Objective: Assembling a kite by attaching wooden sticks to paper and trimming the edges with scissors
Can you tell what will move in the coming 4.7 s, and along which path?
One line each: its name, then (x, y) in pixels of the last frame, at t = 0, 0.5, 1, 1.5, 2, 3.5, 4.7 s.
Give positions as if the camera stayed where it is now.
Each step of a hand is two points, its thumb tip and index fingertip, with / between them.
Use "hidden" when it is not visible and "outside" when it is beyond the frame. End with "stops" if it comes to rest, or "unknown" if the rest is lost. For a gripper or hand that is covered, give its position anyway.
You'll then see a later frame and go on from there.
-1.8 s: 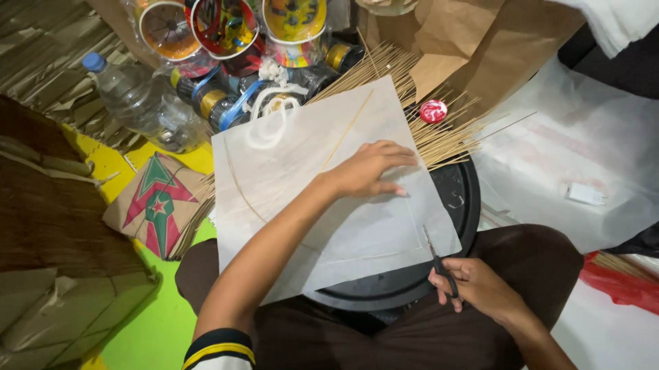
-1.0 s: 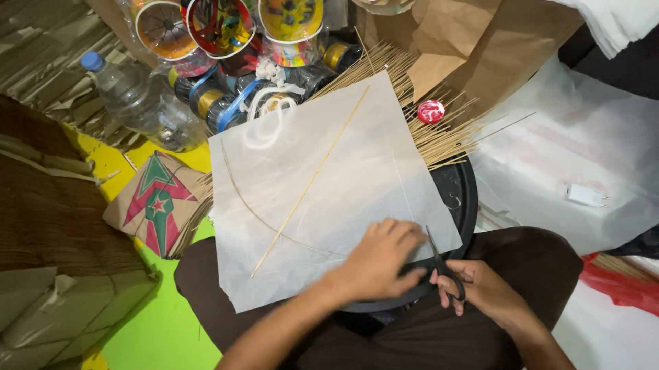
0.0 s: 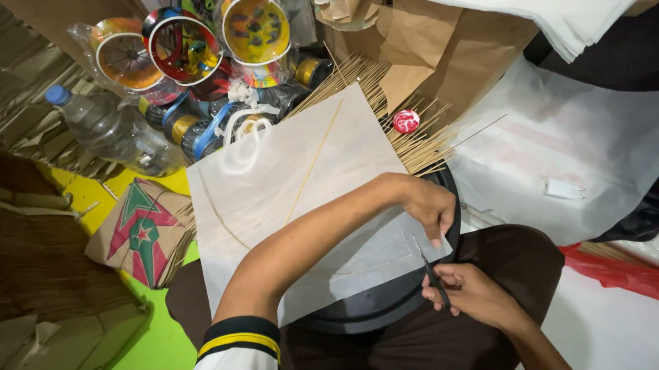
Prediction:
black scissors: (430, 271) (433, 269) (436, 267) (436, 261) (436, 257) (442, 253) (441, 249)
left hand: (431, 243)/(434, 236) (434, 243)/(437, 239) (436, 241)/(439, 236) (438, 240)/(440, 235) (439, 238)/(443, 234) (425, 211)/(429, 203) (424, 212)/(431, 204)
right hand: (425, 294)/(424, 293) (426, 288)/(427, 290) (430, 286)/(430, 287) (432, 283)/(431, 282) (431, 280)/(433, 278) (438, 273)/(458, 274) (436, 271)/(440, 267)

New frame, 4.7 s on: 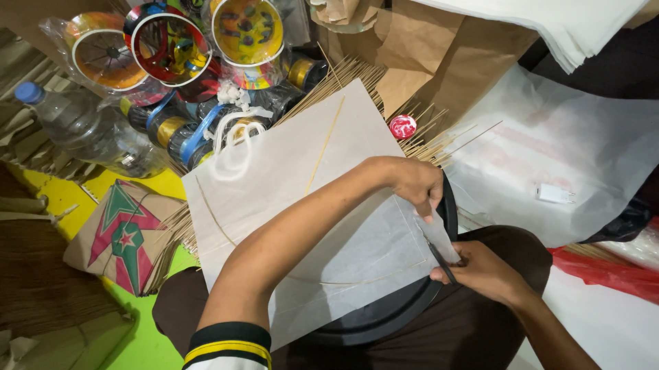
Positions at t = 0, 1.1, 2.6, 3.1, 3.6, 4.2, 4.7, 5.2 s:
black scissors: (438, 256) (437, 252) (436, 245) (436, 244) (464, 266) (451, 258) (440, 244) (440, 246)
left hand: (421, 220)/(428, 211) (424, 221)/(431, 211) (430, 224)/(431, 215) (429, 220)/(436, 203) (421, 201)/(425, 195) (426, 206)/(428, 201) (429, 211)/(433, 203) (431, 212)/(432, 205)
right hand: (433, 278)/(437, 273) (432, 274)/(436, 272) (429, 262)/(431, 258) (430, 261)/(435, 261) (463, 286)/(456, 282) (454, 287)/(465, 282) (442, 267)/(441, 266) (438, 269)/(442, 268)

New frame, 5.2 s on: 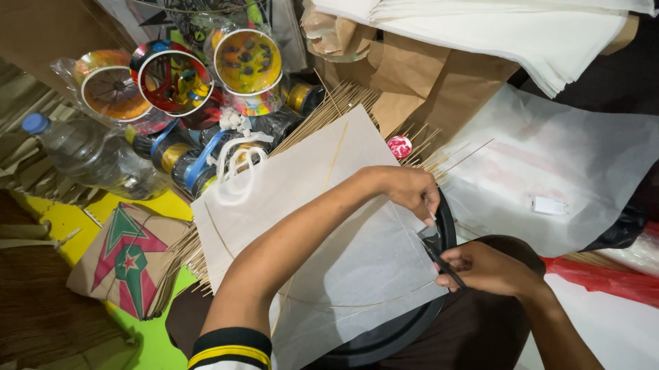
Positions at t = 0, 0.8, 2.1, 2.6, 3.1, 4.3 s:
black scissors: (438, 260) (433, 258) (431, 251) stops
left hand: (427, 227)/(428, 220) (430, 235)/(434, 229) (431, 231)/(434, 226) (432, 232)/(436, 225) (433, 228)/(438, 222) (418, 207)/(421, 200)
right hand: (436, 283)/(440, 282) (429, 277)/(430, 275) (427, 269)/(431, 267) stops

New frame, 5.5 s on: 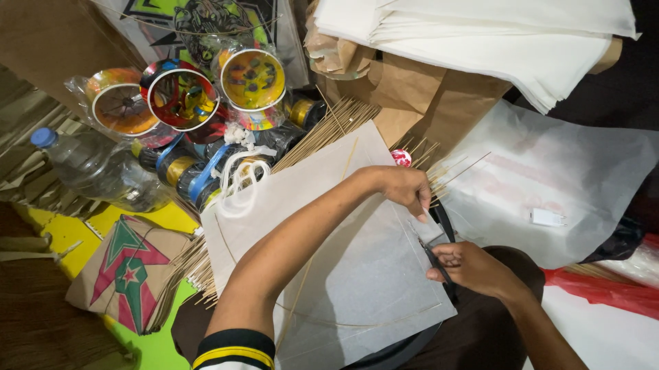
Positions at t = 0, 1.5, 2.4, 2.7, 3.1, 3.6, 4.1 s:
left hand: (421, 223)/(423, 217) (419, 224)/(422, 218) (371, 145)/(362, 134) (367, 145)/(360, 150) (366, 140)/(363, 150) (360, 141)/(358, 149) (359, 141)/(355, 149)
right hand: (429, 275)/(433, 274) (422, 267)/(422, 263) (429, 285)/(428, 271) (432, 290)/(427, 276) (427, 290)/(423, 269) (428, 281)/(420, 275) (435, 267)/(428, 272)

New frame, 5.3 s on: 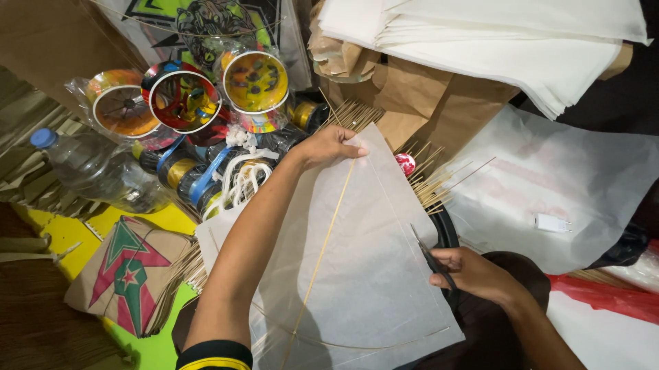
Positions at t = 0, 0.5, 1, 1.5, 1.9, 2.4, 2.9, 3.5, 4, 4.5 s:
black scissors: (430, 259) (428, 256) (427, 253) (427, 252) (427, 251) (426, 248) (424, 247) stops
right hand: (428, 283)/(421, 275) (427, 283)/(442, 279) (428, 283)/(434, 278) (427, 284)/(431, 276) (425, 281)/(434, 276) (425, 275)/(417, 258) (423, 275)/(416, 261) (421, 271)/(415, 255) stops

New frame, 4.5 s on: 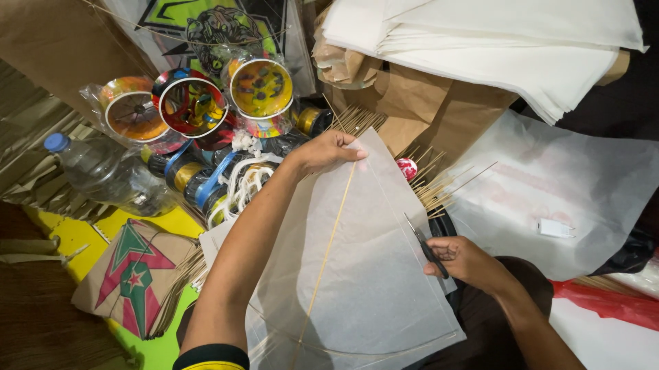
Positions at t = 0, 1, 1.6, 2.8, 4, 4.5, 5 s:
black scissors: (425, 246) (424, 243) (423, 241) (418, 237) (417, 234) stops
right hand: (421, 273)/(417, 262) (421, 267)/(414, 253) (421, 264)/(416, 252) (416, 257)/(408, 245) (414, 256)/(403, 237) stops

